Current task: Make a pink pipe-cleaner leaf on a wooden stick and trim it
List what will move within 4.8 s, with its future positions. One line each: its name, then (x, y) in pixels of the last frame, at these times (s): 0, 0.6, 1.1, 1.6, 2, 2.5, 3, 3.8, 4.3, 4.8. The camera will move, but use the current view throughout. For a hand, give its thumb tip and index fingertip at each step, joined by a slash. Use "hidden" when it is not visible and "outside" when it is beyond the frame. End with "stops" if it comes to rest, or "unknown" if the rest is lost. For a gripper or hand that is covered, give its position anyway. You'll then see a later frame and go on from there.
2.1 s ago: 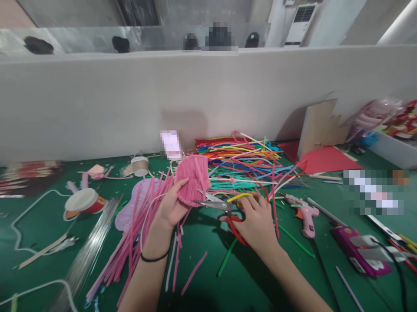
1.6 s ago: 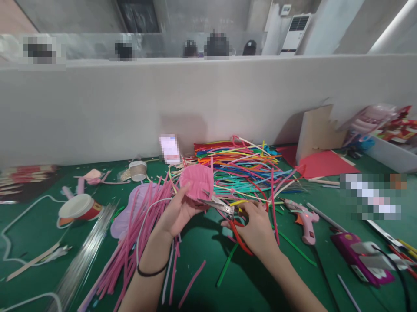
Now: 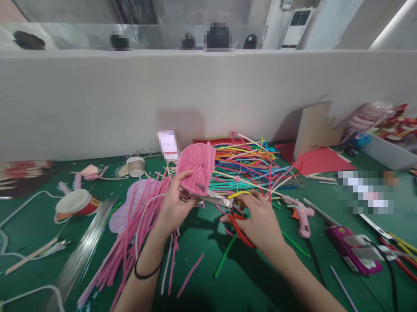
pink pipe-cleaner leaf on a wooden stick: (196, 168) (194, 167) (194, 167) (185, 166) (174, 163) (188, 161) (181, 170) (174, 177) (184, 179) (182, 180)
scissors with red and yellow handles: (230, 205) (230, 204) (229, 204) (245, 204) (231, 220) (236, 223) stops
left hand: (202, 196)/(192, 174) (201, 195)/(190, 173) (202, 196)/(190, 173) (194, 189)/(188, 174) (184, 180)/(179, 173) (199, 186)/(160, 163) (194, 182)/(181, 168) (183, 181)/(167, 172) (192, 181)/(180, 172) (189, 181)/(178, 173)
right hand: (225, 213)/(233, 203) (225, 211)/(232, 203) (224, 212)/(232, 206) (239, 207)/(248, 210) (238, 226)/(237, 221) (212, 186)/(211, 189) (207, 188)/(209, 196) (202, 192)/(198, 196) (212, 185)/(211, 192) (212, 186)/(209, 190)

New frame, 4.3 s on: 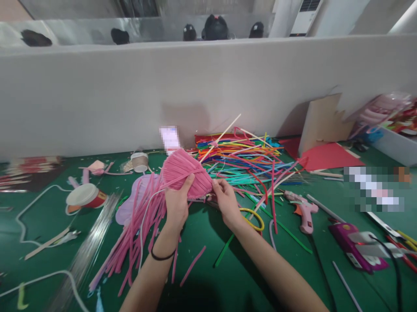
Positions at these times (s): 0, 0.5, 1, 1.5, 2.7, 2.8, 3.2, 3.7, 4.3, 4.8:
pink pipe-cleaner leaf on a wooden stick: (186, 174) (183, 175) (184, 176) (189, 177) (187, 177) (189, 178) (209, 192) (205, 192) (204, 192) (211, 183)
left hand: (194, 176)/(182, 167) (191, 176)/(180, 168) (192, 176)/(181, 168) (195, 177)/(186, 169) (188, 174)/(185, 169) (190, 175)/(189, 171) (211, 188)/(209, 177) (209, 187)/(207, 178) (209, 187)/(206, 177) (200, 183)/(198, 188)
right hand: (214, 180)/(213, 186) (214, 180)/(211, 185) (215, 180)/(213, 186) (224, 177)/(224, 172) (242, 171)/(241, 168) (239, 170)/(236, 168) (222, 178)/(223, 181) (215, 184)/(219, 191) (216, 183)/(219, 189) (229, 173)/(227, 179)

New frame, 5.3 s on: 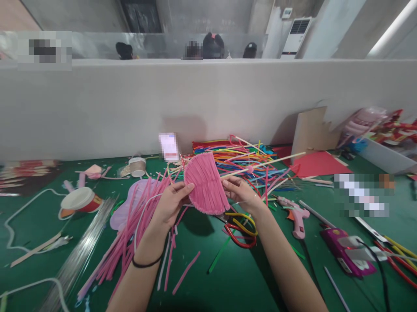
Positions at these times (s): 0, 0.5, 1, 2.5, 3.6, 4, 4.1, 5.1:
pink pipe-cleaner leaf on a wooden stick: (206, 184) (187, 169) (183, 177) (192, 184) (198, 175) (198, 176) (198, 175) (200, 164)
left hand: (195, 186)/(193, 190) (181, 178)/(179, 176) (194, 182)/(185, 172) (198, 188)/(192, 177) (206, 193)/(203, 181) (208, 197)/(205, 182) (208, 196)/(205, 182) (205, 190)/(205, 193)
right hand: (224, 183)/(221, 181) (222, 183)/(218, 182) (213, 183)/(213, 188) (229, 173)/(226, 168) (234, 170)/(230, 170) stops

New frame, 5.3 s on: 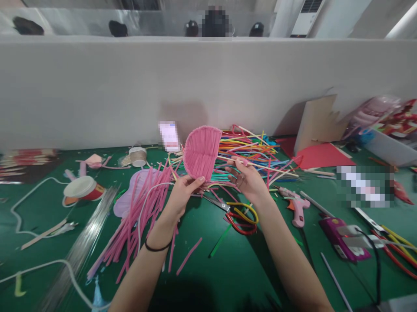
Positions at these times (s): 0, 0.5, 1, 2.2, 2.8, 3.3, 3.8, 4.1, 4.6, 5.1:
pink pipe-cleaner leaf on a wooden stick: (202, 153) (199, 155) (207, 185) (225, 202) (227, 201) (222, 199) (223, 188) (225, 195) (231, 195) (211, 231)
left hand: (207, 179)/(207, 182) (212, 182)/(214, 186) (180, 171)/(196, 170) (212, 198)/(213, 194) (214, 179)/(214, 190) (206, 175)/(203, 188) (203, 190)/(202, 194) (203, 189)/(204, 195) (185, 180)/(190, 178) (147, 187)/(149, 185)
right hand: (237, 160)/(234, 159) (233, 162)/(230, 160) (222, 209)/(212, 206) (233, 193)/(227, 197) (235, 179)/(228, 191) (232, 178)/(233, 193) (239, 169)/(232, 181) (236, 174)/(233, 184) (240, 175)/(236, 180) (215, 254)/(204, 248)

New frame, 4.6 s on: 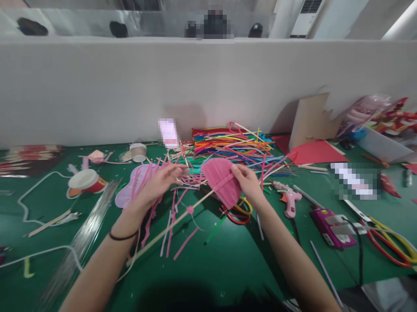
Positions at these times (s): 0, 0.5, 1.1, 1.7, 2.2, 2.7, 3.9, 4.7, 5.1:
pink pipe-cleaner leaf on a wooden stick: (222, 181) (203, 212) (198, 220) (202, 234) (205, 248) stops
single pink pipe cleaner: hidden hidden (157, 183) (208, 202) (211, 212) (225, 204) (236, 201) (234, 201) (230, 202)
left hand: (181, 170)/(187, 170) (146, 179)/(148, 178) (164, 179)/(160, 183) (192, 208)/(199, 204) (192, 217)/(195, 213) (178, 209)/(180, 209) (191, 210)/(193, 209) (193, 211)/(193, 206) (192, 212)/(191, 213)
right hand: (233, 167)/(229, 173) (209, 238)/(198, 232) (196, 244)/(189, 238) (200, 244)/(197, 223) (231, 208)/(223, 207) (269, 199)/(256, 198) (252, 199)/(244, 200) (250, 197)/(246, 193) (246, 197)/(243, 194)

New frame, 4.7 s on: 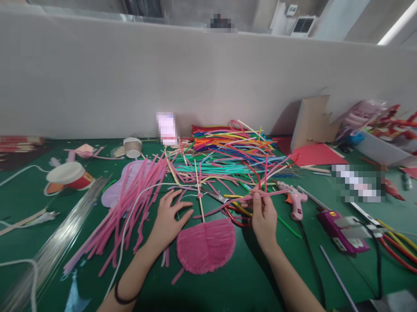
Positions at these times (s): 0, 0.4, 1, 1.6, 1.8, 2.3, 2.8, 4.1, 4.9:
single pink pipe cleaner: (238, 200) (233, 201) (221, 206) (209, 215) (208, 220) (213, 222) (212, 227) (210, 222) (212, 224)
left hand: (191, 212)/(191, 207) (190, 213)/(188, 214) (185, 208)/(185, 209) (182, 210)/(182, 208) (184, 212)/(182, 212) (199, 219)/(198, 212) (203, 222)/(206, 219) (211, 233)/(211, 224) (201, 222)/(200, 218)
right hand: (256, 196)/(250, 192) (252, 196)/(247, 193) (234, 208)/(233, 205) (228, 215)/(222, 213) (226, 216)/(220, 213) (226, 215)/(221, 212) (219, 220)/(216, 217) (213, 230)/(212, 229) (222, 220)/(222, 222)

